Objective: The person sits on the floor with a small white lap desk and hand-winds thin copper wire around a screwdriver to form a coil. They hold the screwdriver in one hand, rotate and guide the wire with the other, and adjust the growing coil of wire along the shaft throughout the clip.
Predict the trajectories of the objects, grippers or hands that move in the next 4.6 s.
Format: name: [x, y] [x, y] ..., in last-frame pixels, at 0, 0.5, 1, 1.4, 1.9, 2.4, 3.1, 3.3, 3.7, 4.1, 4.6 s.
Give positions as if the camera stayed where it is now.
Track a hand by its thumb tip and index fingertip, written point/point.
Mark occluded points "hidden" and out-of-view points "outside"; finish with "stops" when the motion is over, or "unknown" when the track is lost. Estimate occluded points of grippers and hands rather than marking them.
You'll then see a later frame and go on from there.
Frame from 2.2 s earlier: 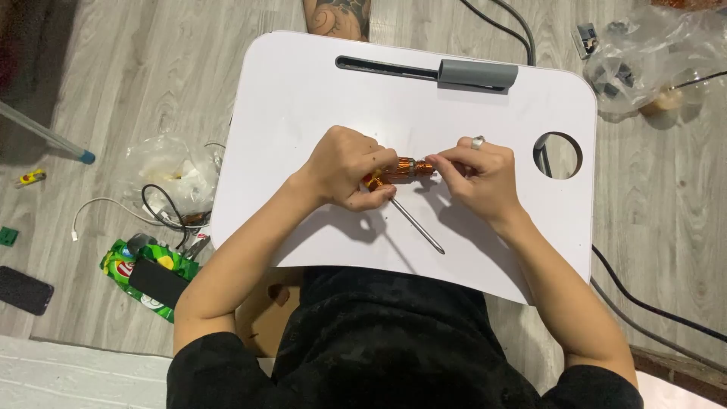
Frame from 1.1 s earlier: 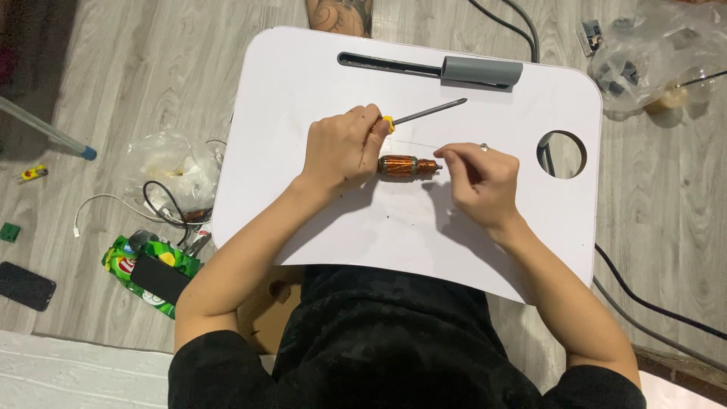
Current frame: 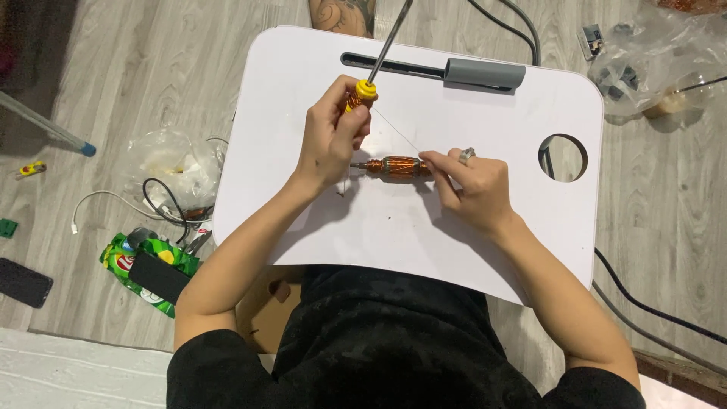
yellow and red handled screwdriver: [366, 90] [393, 128] [402, 182] [400, 185] [398, 117] [405, 137] [397, 172] [396, 188] [390, 143] [400, 118] [402, 153]
thin copper wire: [396, 132] [411, 152] [424, 155] [418, 152] [409, 147] [413, 151] [418, 156] [421, 156] [408, 159] [400, 147] hidden
left hand: [366, 106]/[378, 103] [403, 142]/[377, 130] [398, 167]/[396, 161] [392, 166]/[420, 171] [399, 130]/[394, 107] [401, 143]/[387, 128] [388, 156]/[384, 151] [390, 166]/[413, 153] [376, 131]/[402, 142] [389, 154]/[397, 105] [400, 148]/[383, 145]
right hand: [433, 160]/[428, 160] [435, 166]/[429, 164] [443, 155]/[443, 152] [427, 157]/[429, 157] [424, 169]/[421, 172] [419, 185]/[411, 185] [441, 151]/[439, 157] [433, 150]/[433, 154] [421, 164]/[420, 167] [420, 178]/[416, 178] [426, 170]/[429, 168]

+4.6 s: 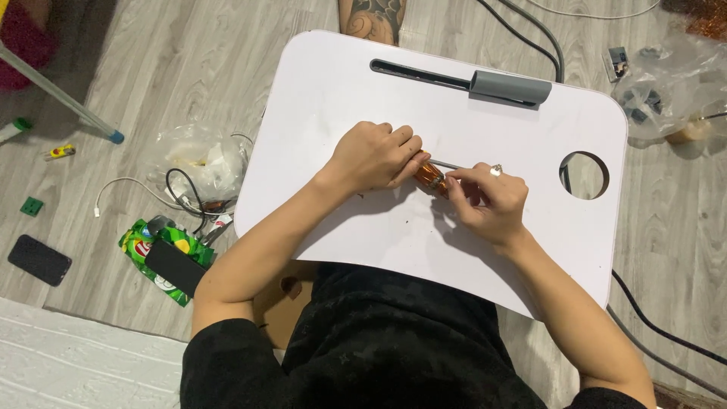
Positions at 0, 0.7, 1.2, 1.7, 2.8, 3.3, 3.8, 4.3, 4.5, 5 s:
yellow and red handled screwdriver: [424, 159] [419, 207] [441, 128] [436, 158] [417, 195] [415, 97] [433, 144] [417, 179] [412, 196] [421, 101]
thin copper wire: hidden hidden [434, 162] hidden [434, 168] [423, 142] [432, 166] [435, 172] [429, 175] [428, 143]
left hand: [422, 153]/[405, 150] [418, 184]/[430, 186] [431, 142]/[443, 112] [434, 164]/[418, 138] [409, 173]/[394, 176] [398, 108]/[425, 105] [435, 156]/[414, 132] [411, 163]/[392, 165] [407, 172]/[403, 180] [415, 112]/[422, 93]
right hand: [447, 177]/[450, 175] [442, 171]/[446, 180] [438, 180]/[436, 185] [443, 181]/[442, 181] [455, 163]/[459, 169] [436, 174]/[431, 170] [446, 180]/[441, 177] [454, 171]/[455, 176] [447, 172]/[445, 179] [445, 172]/[441, 172]

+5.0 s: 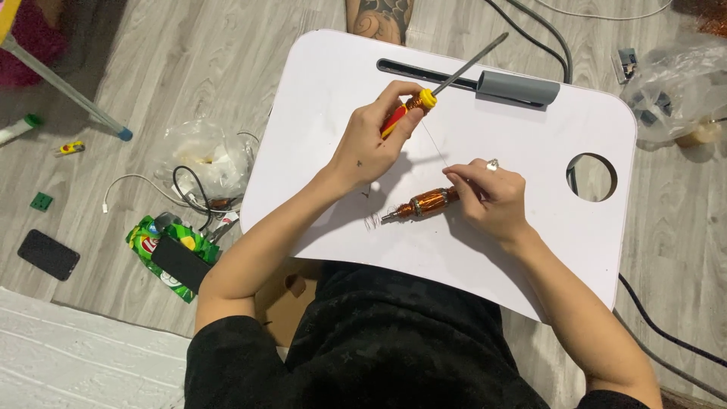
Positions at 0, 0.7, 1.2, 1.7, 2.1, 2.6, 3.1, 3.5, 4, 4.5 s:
yellow and red handled screwdriver: [426, 100] [435, 149] [426, 164] [453, 143] [439, 143] [427, 157] [419, 158] [414, 141] [418, 195] [441, 114]
thin copper wire: [433, 142] [437, 173] [452, 166] [444, 162] [434, 161] [439, 166] [442, 156] [435, 165] [446, 163] [440, 148]
left hand: [420, 111]/[427, 91] [442, 158]/[414, 133] [432, 158]/[401, 152] [432, 160]/[452, 123] [433, 164]/[418, 127] [424, 156]/[398, 148] [421, 156]/[385, 148] [421, 140]/[381, 142] [425, 173]/[386, 181] [427, 133]/[438, 103]
right hand: [450, 171]/[446, 171] [456, 179]/[448, 184] [466, 164]/[470, 165] [447, 169]/[448, 170] [449, 174]/[445, 173] [450, 166]/[453, 166] [461, 153]/[461, 154] [447, 175]/[449, 176] [468, 153]/[470, 155] [446, 174]/[446, 170]

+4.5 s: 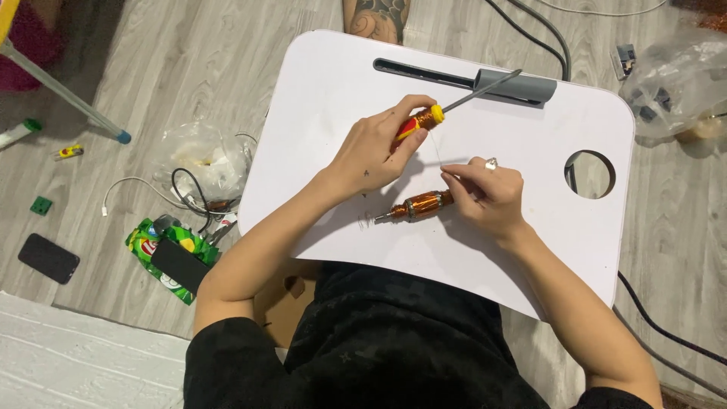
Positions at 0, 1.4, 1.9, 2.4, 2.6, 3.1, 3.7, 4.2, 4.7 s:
yellow and red handled screwdriver: [436, 114] [407, 182] [409, 87] [418, 120] [416, 138] [407, 154] [412, 115] [414, 115] [402, 148]
thin copper wire: [436, 148] [427, 164] [429, 136] [427, 153] [430, 154] [431, 152] [432, 142] [430, 153] [430, 150]
left hand: [423, 133]/[433, 103] [406, 162]/[382, 181] [396, 109]/[408, 86] [418, 141]/[400, 102] [421, 141]/[384, 134] [405, 139]/[378, 145] [405, 124]/[403, 147] [420, 133]/[387, 116] [396, 143]/[373, 140]
right hand: [442, 173]/[442, 170] [445, 169]/[443, 177] [449, 174]/[446, 171] [446, 171]/[437, 168] [451, 166]/[440, 164] [451, 157]/[452, 158] [446, 159]/[444, 159] [446, 170]/[438, 169] [452, 156]/[453, 159]

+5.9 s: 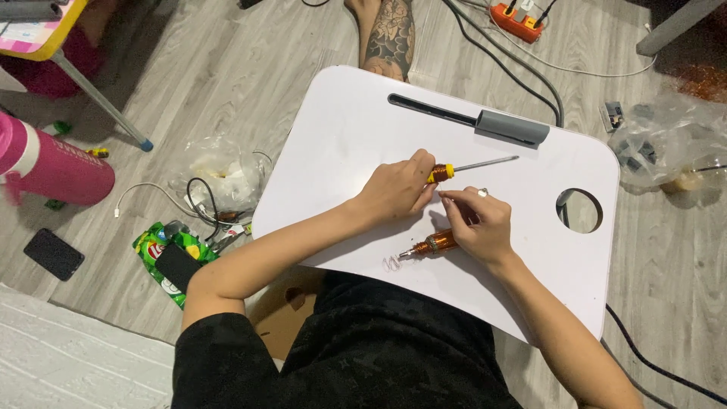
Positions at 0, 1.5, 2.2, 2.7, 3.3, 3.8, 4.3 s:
yellow and red handled screwdriver: [448, 172] [425, 163] [406, 208] [427, 147] [434, 171] [431, 182] [418, 208]
copper-wound motor armature: [442, 241] [483, 248] hidden hidden hidden hidden [490, 183]
thin copper wire: [438, 187] [435, 184] [431, 193] [434, 172] [432, 192] [436, 190] [443, 193]
left hand: [434, 181]/[426, 171] [427, 166]/[406, 157] [407, 192]/[403, 199] [418, 153]/[423, 164] [425, 186]/[444, 155] [428, 184]/[416, 164] [416, 193]/[396, 198]
right hand: [445, 198]/[440, 195] [450, 196]/[458, 196] [453, 194]/[455, 193] [448, 195]/[442, 196] [444, 201]/[441, 204] [458, 191]/[448, 192] [478, 181]/[474, 188]

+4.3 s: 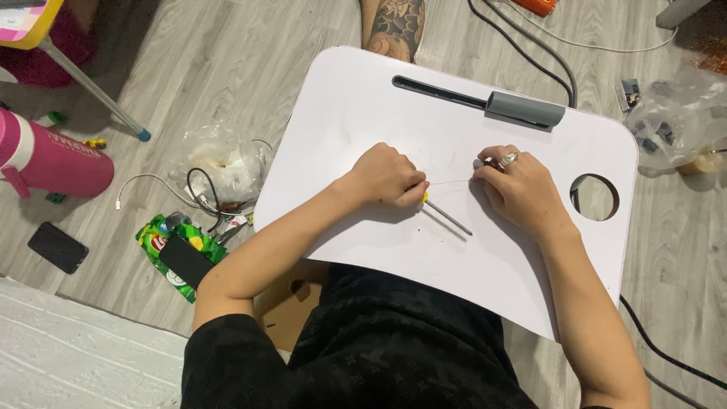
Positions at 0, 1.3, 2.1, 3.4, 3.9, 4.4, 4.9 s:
yellow and red handled screwdriver: [424, 198] [450, 147] [461, 159] [461, 156] [463, 162] [460, 159] [448, 156]
copper-wound motor armature: [500, 172] [503, 186] [488, 189] [475, 187] [498, 175] [503, 171] [511, 172]
thin copper wire: [450, 182] [449, 164] hidden hidden hidden [451, 172] [450, 174]
left hand: [422, 183]/[401, 187] [439, 161]/[448, 133] [446, 172]/[451, 146] [445, 174]/[447, 146] [454, 179]/[456, 150] [444, 171]/[459, 144] [444, 168]/[424, 142]
right hand: [486, 170]/[482, 177] [449, 185]/[450, 185] [467, 180]/[465, 175] [464, 178]/[459, 167] [454, 184]/[449, 191] [452, 183]/[447, 181] [453, 184]/[453, 189]

